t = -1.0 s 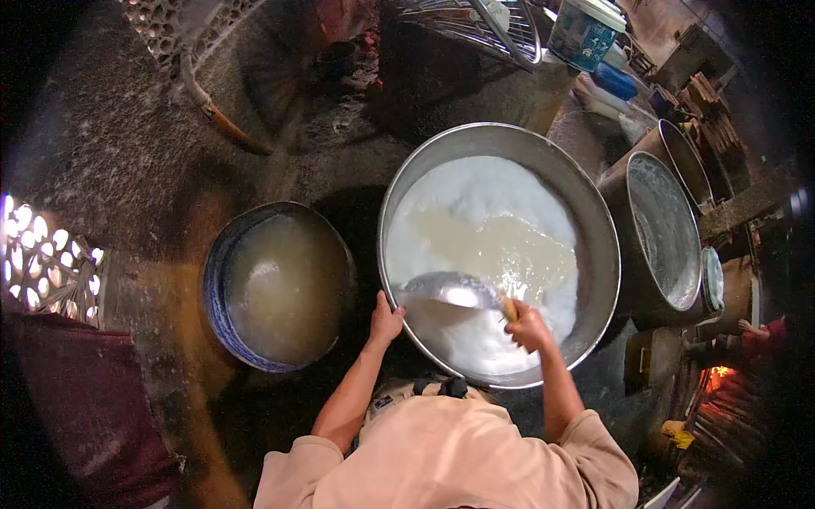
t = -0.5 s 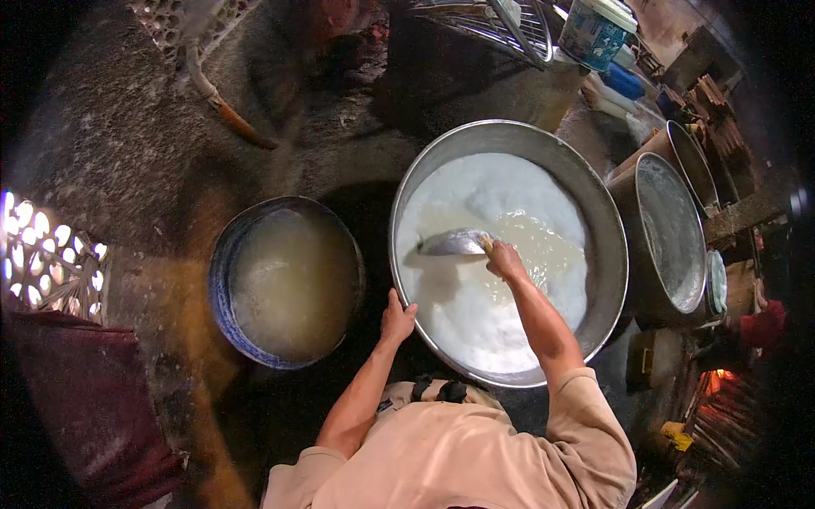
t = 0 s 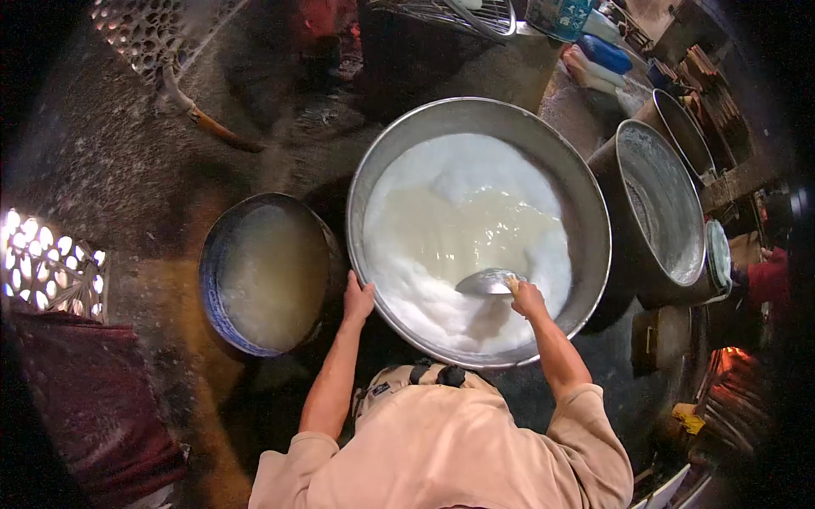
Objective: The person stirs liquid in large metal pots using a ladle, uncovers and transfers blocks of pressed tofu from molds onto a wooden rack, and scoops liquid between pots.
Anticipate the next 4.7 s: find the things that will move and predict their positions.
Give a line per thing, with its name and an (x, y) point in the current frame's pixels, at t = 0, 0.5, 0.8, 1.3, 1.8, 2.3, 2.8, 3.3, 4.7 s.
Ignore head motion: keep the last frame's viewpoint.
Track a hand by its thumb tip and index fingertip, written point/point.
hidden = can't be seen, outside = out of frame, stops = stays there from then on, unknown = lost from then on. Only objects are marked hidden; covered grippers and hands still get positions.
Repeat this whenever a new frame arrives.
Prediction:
metal ladle with wooden handle: (494, 284) (569, 243) (540, 235) (472, 273) (431, 240) (435, 241) (513, 294) (561, 224) (417, 212)
right hand: (521, 302)/(513, 284) (606, 271)/(604, 252) (568, 261)/(568, 250) (501, 306)/(502, 295) (478, 276)/(478, 253) (472, 258)/(463, 238) (546, 310)/(545, 298) (587, 255)/(589, 238) (454, 230)/(452, 217)

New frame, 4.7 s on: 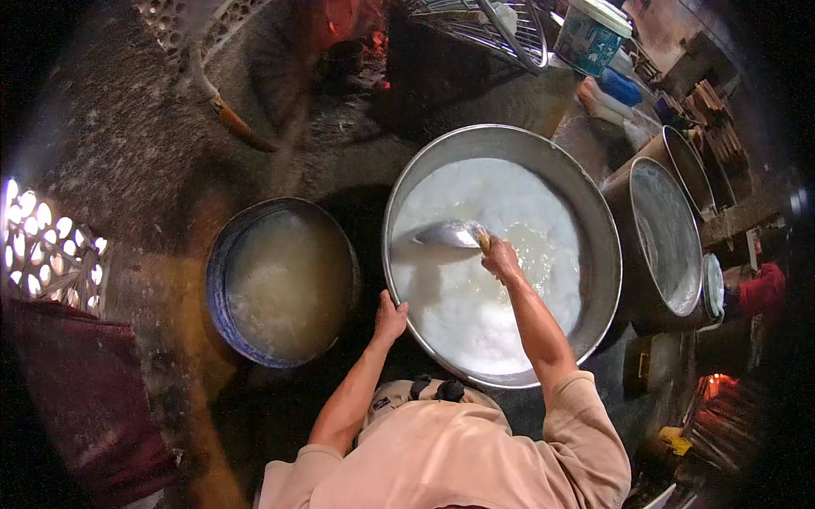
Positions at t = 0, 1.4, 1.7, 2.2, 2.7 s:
metal ladle with wooden handle: (456, 235) (544, 276) (506, 299) (475, 282) (461, 255)
right hand: (491, 256)/(488, 244) (569, 299)/(568, 289) (531, 328)/(531, 316) (515, 321)/(515, 298) (493, 273)/(493, 267)

